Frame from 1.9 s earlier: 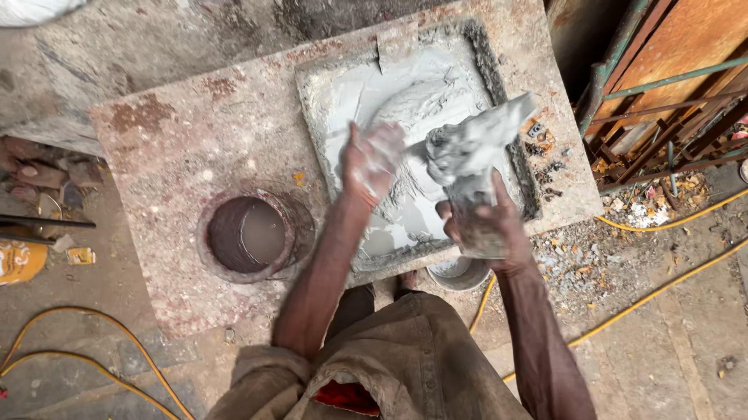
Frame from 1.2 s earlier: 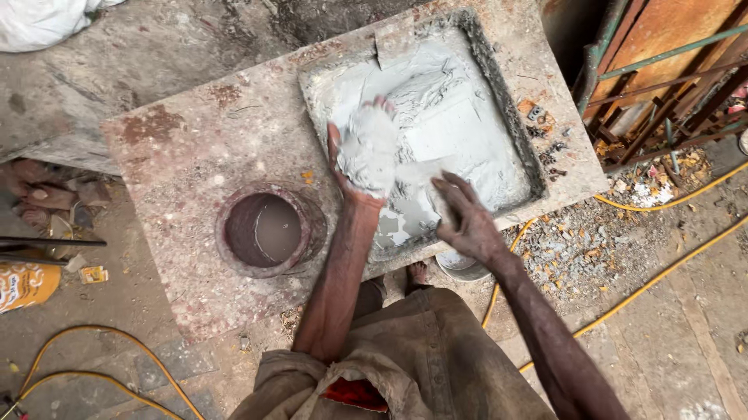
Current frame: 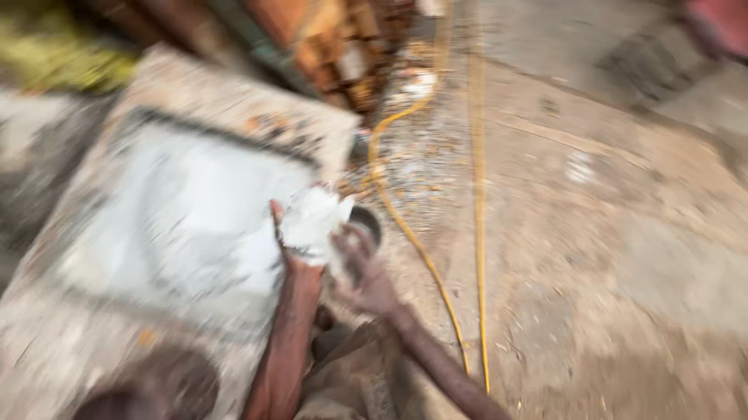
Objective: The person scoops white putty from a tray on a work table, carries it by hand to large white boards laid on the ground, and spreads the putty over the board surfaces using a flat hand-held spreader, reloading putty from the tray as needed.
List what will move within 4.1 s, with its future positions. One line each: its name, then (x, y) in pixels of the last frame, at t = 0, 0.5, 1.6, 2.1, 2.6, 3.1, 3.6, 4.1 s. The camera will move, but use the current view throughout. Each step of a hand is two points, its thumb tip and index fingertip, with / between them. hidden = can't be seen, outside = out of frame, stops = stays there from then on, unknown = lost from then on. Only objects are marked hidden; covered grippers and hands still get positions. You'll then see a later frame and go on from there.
flat T-shaped putty spreader: (342, 245) (526, 302) (702, 394) outside outside outside outside outside
lump of white putty: (313, 222) (514, 213) (711, 256) outside outside outside outside outside
left hand: (264, 204)/(311, 186) (515, 167)/(544, 176) (735, 234)/(741, 259) outside outside outside outside outside
right hand: (333, 285)/(335, 237) (544, 319)/(516, 289) (716, 396)/(698, 397) outside outside outside outside outside

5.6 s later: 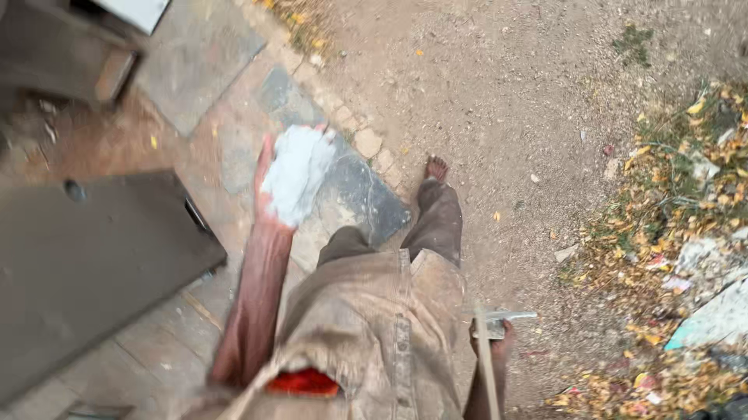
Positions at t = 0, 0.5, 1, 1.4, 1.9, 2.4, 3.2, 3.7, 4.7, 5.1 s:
flat T-shaped putty spreader: (496, 322) (533, 206) outside outside outside outside outside outside hidden hidden
lump of white putty: (297, 174) outside outside outside outside outside hidden hidden hidden hidden
left hand: (262, 136)/(303, 125) outside outside outside outside outside unknown
right hand: (509, 304)/(491, 294) (554, 187)/(534, 186) outside outside outside outside outside outside unknown

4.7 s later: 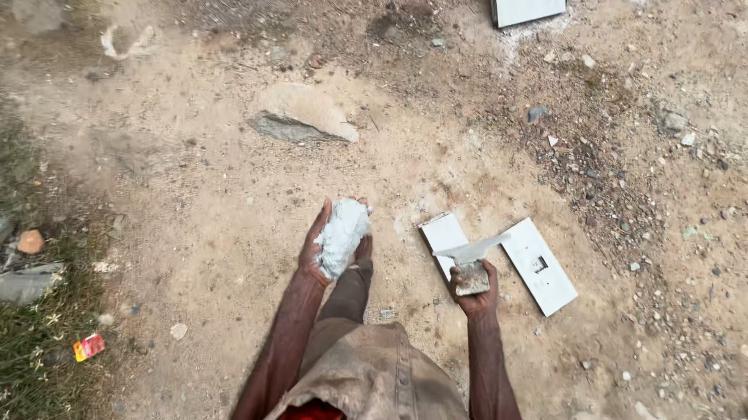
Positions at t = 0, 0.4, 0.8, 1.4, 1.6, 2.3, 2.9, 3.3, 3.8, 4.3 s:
flat T-shaped putty spreader: (470, 262) (505, 198) (537, 73) outside outside outside outside outside stops
lump of white putty: (341, 237) (397, 62) outside outside outside outside outside outside outside outside
left hand: (324, 202)/(356, 200) (388, 24)/(415, 36) outside outside outside outside outside outside outside outside
right hand: (484, 257)/(462, 253) (522, 194)/(507, 191) (551, 65)/(538, 66) outside outside outside outside outside outside outside

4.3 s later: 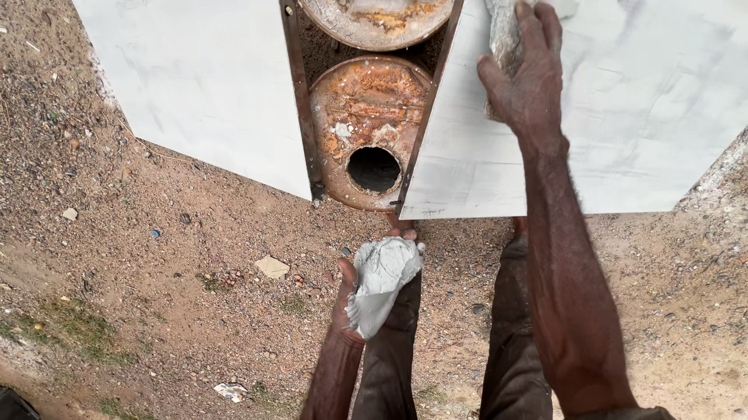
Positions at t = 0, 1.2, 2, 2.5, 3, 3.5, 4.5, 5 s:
flat T-shaped putty spreader: (508, 23) (420, 212) (568, 234) outside outside (615, 23) (505, 208) outside
lump of white putty: (381, 282) (348, 267) (556, 99) (476, 241) (498, 239) (495, 232) (450, 206) outside
left hand: (336, 262)/(398, 236) (288, 258)/(350, 215) (472, 62)/(571, 50) (430, 205)/(481, 194) (451, 203)/(506, 194) (449, 198)/(498, 184) (401, 185)/(457, 148) outside/(713, 117)
right hand: (484, 61)/(519, 6) (390, 232)/(427, 211) (582, 257)/(558, 201) outside outside (584, 73)/(627, 19) (495, 248)/(515, 209) outside

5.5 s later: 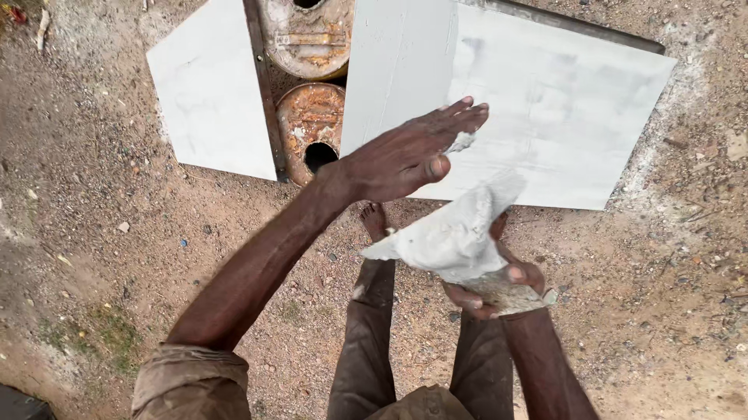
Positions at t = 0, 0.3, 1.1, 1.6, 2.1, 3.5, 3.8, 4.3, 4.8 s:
flat T-shaped putty spreader: (473, 266) (512, 205) (467, 163) (459, 187) (457, 186) (476, 116) (446, 187) (400, 228) (460, 232)
lump of white putty: (453, 237) (502, 161) (453, 143) (409, 146) (411, 116) (389, 257) (365, 268) (337, 246) (444, 197)
left hand: (442, 173)/(480, 117) (469, 207)/(462, 149) (401, 109)/(436, 127) (367, 108)/(417, 95) (369, 70)/(432, 75) (378, 223)/(409, 223) (354, 233)/(385, 235) (319, 218)/(353, 208) (431, 164)/(440, 174)
right hand: (513, 274)/(454, 251) (541, 222)/(501, 200) (459, 200)/(479, 145) (457, 221)/(460, 178) (460, 203)/(463, 167) (462, 146)/(484, 111) (424, 205)/(453, 181) (382, 248)/(409, 224) (467, 237)/(456, 214)

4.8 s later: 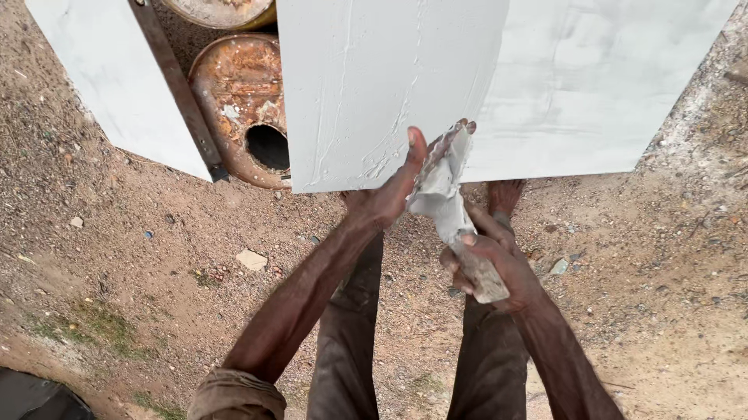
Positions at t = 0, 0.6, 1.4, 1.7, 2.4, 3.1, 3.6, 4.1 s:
flat T-shaped putty spreader: (457, 228) (553, 26) (532, 5) (521, 47) (409, 206) (405, 232) (407, 206) outside
lump of white putty: (435, 181) outside hidden hidden hidden hidden hidden hidden
left hand: (414, 142)/(428, 144) (398, 172)/(414, 171) (420, 233)/(437, 233) (418, 232)/(434, 229) (328, 242)/(348, 238) (328, 173)/(387, 148) (331, 120)/(398, 117) (306, 187)/(354, 175)
right hand: (467, 237)/(452, 200) (543, 72)/(569, 3) (518, 6)/outside (502, 94)/(534, 40) (379, 226)/(415, 202) (404, 279)/(409, 225) (415, 219)/(400, 188) (393, 20)/outside

